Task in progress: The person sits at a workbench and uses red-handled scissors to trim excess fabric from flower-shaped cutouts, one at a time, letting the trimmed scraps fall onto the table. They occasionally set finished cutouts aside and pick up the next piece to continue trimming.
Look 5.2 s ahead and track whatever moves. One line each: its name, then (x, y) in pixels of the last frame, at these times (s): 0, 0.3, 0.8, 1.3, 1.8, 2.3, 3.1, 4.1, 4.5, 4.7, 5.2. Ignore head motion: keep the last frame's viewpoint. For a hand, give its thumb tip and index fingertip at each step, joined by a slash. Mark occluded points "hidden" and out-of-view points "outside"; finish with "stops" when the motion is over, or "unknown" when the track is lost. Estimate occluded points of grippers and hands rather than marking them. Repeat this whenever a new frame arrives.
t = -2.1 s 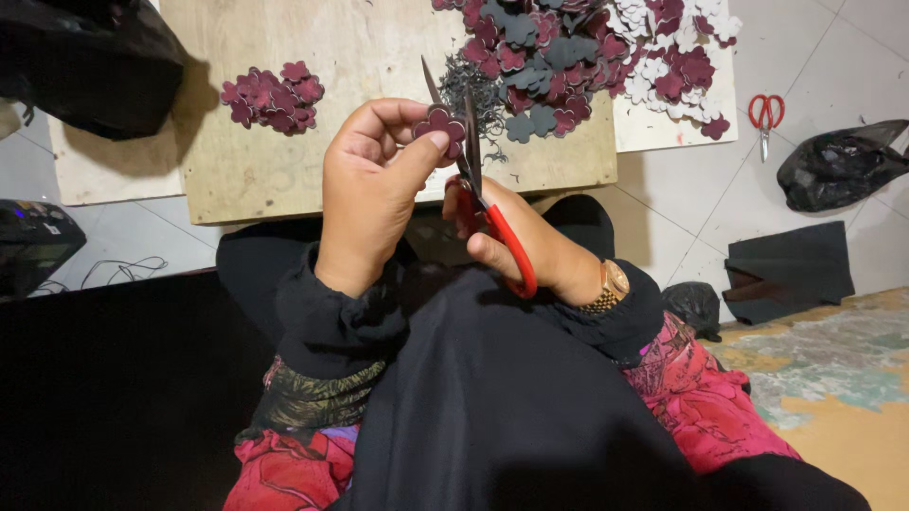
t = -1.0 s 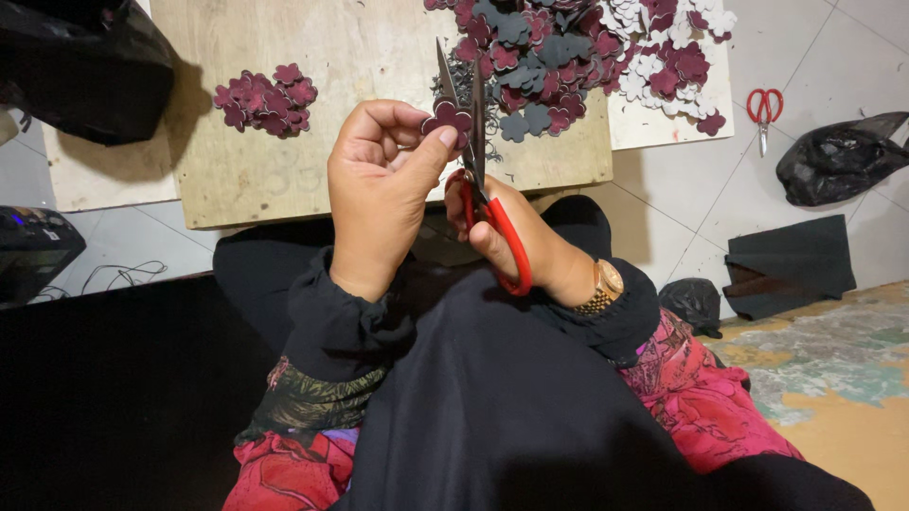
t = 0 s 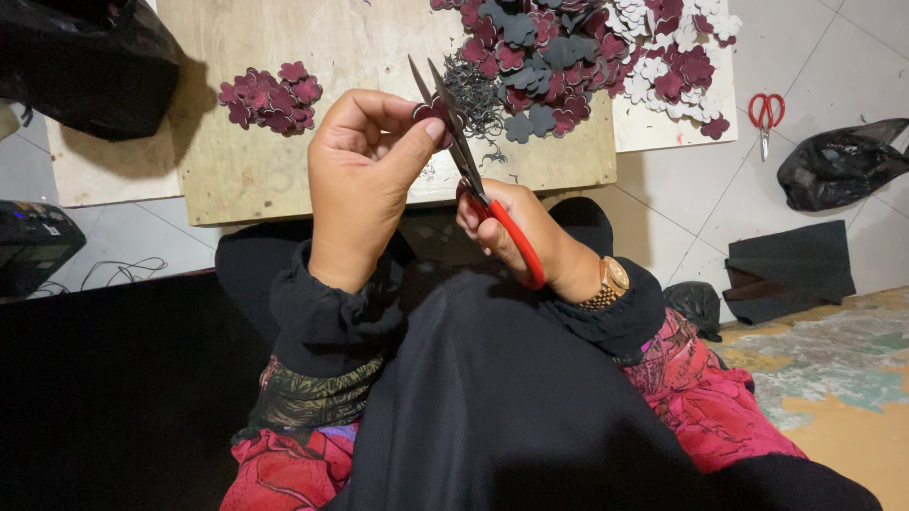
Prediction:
large red-handled scissors: (472, 177) (457, 139) (486, 200) (468, 201) (425, 220) (420, 248) (432, 242) (429, 240) (424, 253) stops
maroon fabric flower cutout: (435, 121) (416, 67) (470, 169) (447, 168) (412, 189) (406, 221) (418, 212) (412, 207) (405, 228) (404, 232) (411, 235)
left hand: (434, 124)/(414, 113) (416, 72)/(386, 48) (464, 174)/(453, 170) (430, 169)/(430, 169) (399, 189)/(400, 182) (396, 218)/(399, 211) (409, 211)/(409, 205) (398, 211)/(399, 204) (399, 232)/(391, 220) (400, 235)/(390, 226) (407, 233)/(406, 232)
right hand: (484, 234)/(475, 229) (475, 226)/(441, 204) (500, 254)/(452, 222) (482, 265)/(430, 212) (416, 279)/(399, 228) (405, 293)/(400, 247) (410, 288)/(407, 256) (413, 293)/(403, 248) (414, 309)/(402, 256) (416, 305)/(400, 245) (431, 303)/(403, 257)

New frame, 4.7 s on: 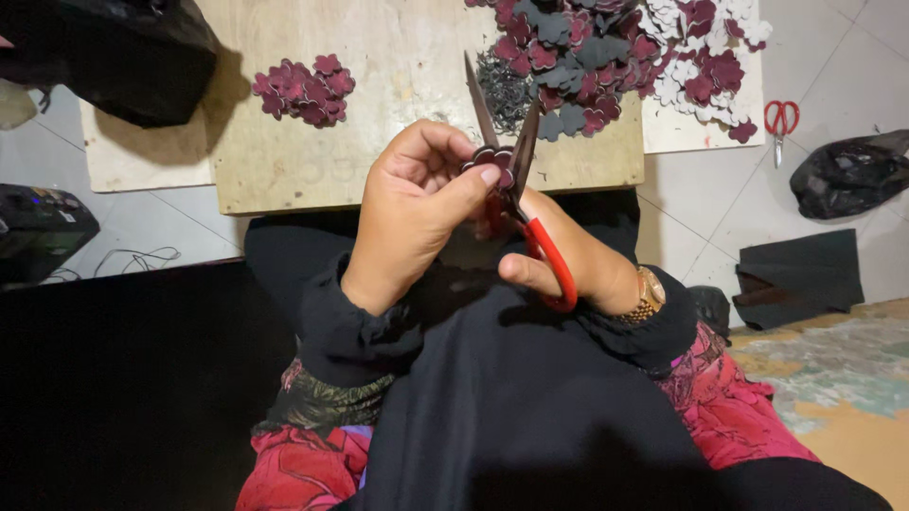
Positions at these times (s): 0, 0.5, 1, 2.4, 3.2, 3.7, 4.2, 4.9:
large red-handled scissors: (513, 202) (513, 203) (535, 196) (543, 193) (537, 179) (536, 174) (533, 170) (503, 180)
maroon fabric flower cutout: (491, 168) (495, 178) (518, 172) (524, 164) (517, 151) (504, 144) (487, 134) (471, 139)
left hand: (485, 172)/(472, 158) (491, 174)/(487, 173) (513, 169)/(502, 167) (514, 165)/(509, 164) (510, 150)/(505, 145) (493, 138)/(490, 137) (481, 141)/(476, 128) (466, 143)/(469, 125)
right hand: (507, 273)/(473, 194) (526, 272)/(471, 215) (552, 252)/(491, 210) (571, 251)/(496, 209) (561, 228)/(516, 221) (554, 227)/(522, 223) (540, 226)/(496, 199) (506, 235)/(474, 200)

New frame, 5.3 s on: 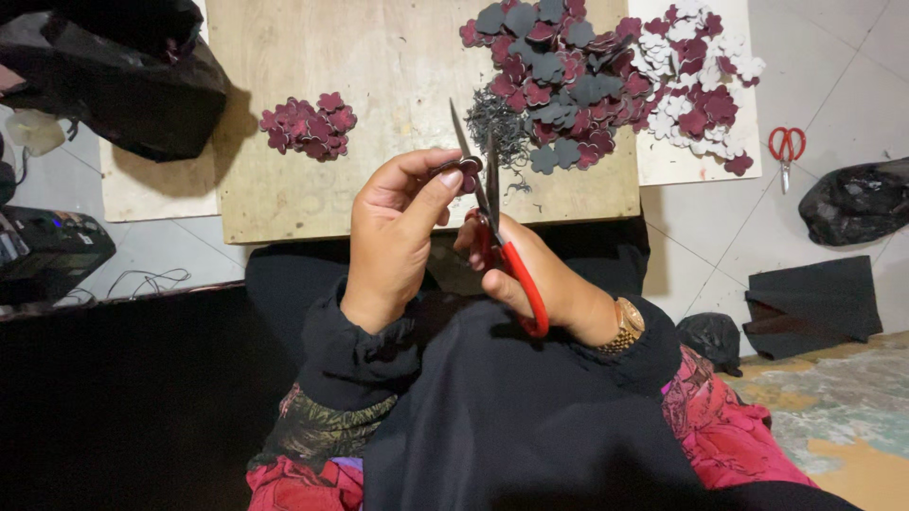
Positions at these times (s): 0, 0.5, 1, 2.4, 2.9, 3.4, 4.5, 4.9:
large red-handled scissors: (491, 223) (498, 225) (485, 225) (510, 216) (500, 211) (473, 214) (483, 225) (478, 225)
maroon fabric flower cutout: (463, 173) (465, 171) (456, 178) (488, 160) (461, 156) (433, 157) (464, 199) (459, 201)
left hand: (452, 181)/(453, 159) (454, 182)/(451, 150) (447, 182)/(440, 159) (483, 174)/(462, 131) (457, 164)/(447, 129) (429, 168)/(410, 151) (456, 197)/(444, 198) (452, 197)/(441, 195)
right hand: (489, 286)/(461, 238) (493, 292)/(462, 218) (483, 284)/(453, 226) (503, 274)/(469, 222) (502, 264)/(465, 228) (478, 262)/(445, 228) (489, 272)/(452, 247) (485, 274)/(456, 247)

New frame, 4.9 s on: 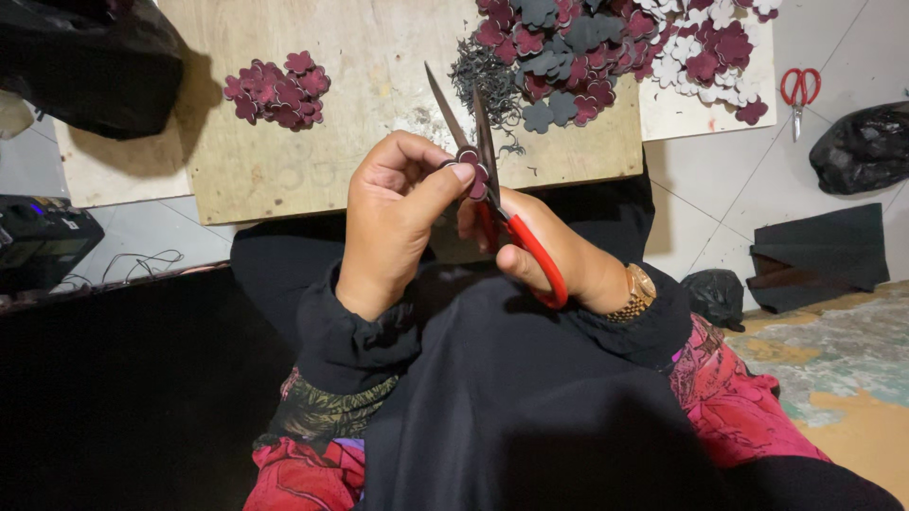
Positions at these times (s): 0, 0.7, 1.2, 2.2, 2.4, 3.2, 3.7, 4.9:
maroon fabric flower cutout: (469, 173) (466, 174) (464, 175) (442, 178) (435, 173) (422, 148) (446, 152) (455, 141)
left hand: (461, 169)/(447, 167) (457, 172)/(450, 175) (454, 169)/(450, 167) (435, 167)/(435, 163) (427, 164)/(425, 162) (426, 151)/(429, 127) (437, 157)/(428, 152) (449, 150)/(435, 152)
right hand: (509, 264)/(467, 227) (499, 251)/(466, 230) (501, 247)/(475, 234) (495, 252)/(485, 242) (491, 249)/(484, 242) (487, 242)/(472, 231) (481, 255)/(457, 223) (498, 233)/(470, 222)

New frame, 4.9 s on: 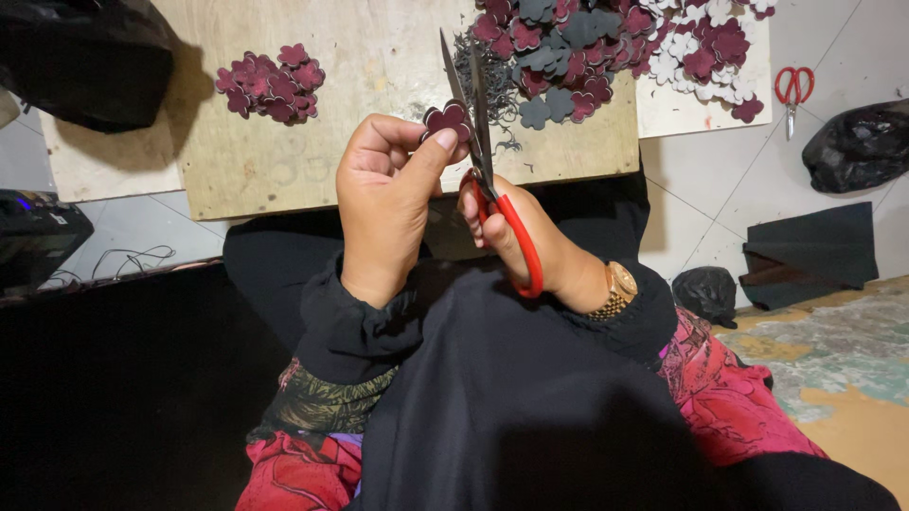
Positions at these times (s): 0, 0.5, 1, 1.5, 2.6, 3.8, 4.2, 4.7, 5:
maroon fabric flower cutout: (449, 128) (442, 130) (442, 128) (438, 125) (427, 125) (448, 144) (450, 150) (467, 159) (471, 165)
left hand: (442, 137)/(427, 139) (439, 137)/(418, 136) (439, 137)/(421, 135) (434, 133)/(421, 124) (417, 131)/(389, 101) (436, 147)/(409, 120) (445, 153)/(429, 136) (455, 162)/(449, 159) (461, 157)/(455, 153)
right hand: (495, 227)/(466, 216) (483, 233)/(463, 216) (479, 240)/(460, 217) (482, 236)/(469, 220) (479, 228)/(475, 236) (487, 248)/(463, 222) (496, 251)/(459, 221) (501, 242)/(455, 204) (496, 249)/(456, 205)

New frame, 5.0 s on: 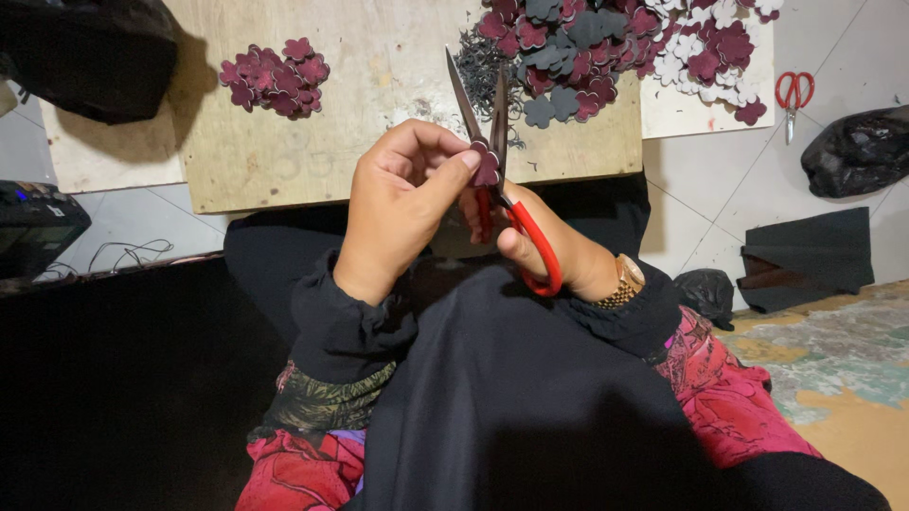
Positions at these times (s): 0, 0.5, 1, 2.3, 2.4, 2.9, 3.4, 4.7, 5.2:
large red-handled scissors: (498, 186) (490, 192) (488, 190) (487, 179) (486, 179) (488, 180) (486, 182) (483, 180) (499, 160)
maroon fabric flower cutout: (481, 162) (472, 168) (469, 165) (468, 153) (468, 154) (467, 156) (457, 159) (428, 142) (432, 127)
left hand: (473, 154)/(467, 150) (462, 162)/(439, 126) (459, 159)/(431, 131) (461, 154)/(449, 137) (462, 154)/(454, 137) (460, 156)/(453, 142) (449, 150)/(444, 137) (423, 142)/(405, 111) (422, 134)/(405, 89)
right hand: (505, 244)/(464, 201) (500, 250)/(456, 206) (497, 249)/(466, 222) (501, 227)/(478, 220) (501, 229)/(473, 220) (503, 228)/(477, 221) (497, 225)/(482, 227) (483, 213)/(484, 231) (500, 190)/(489, 208)

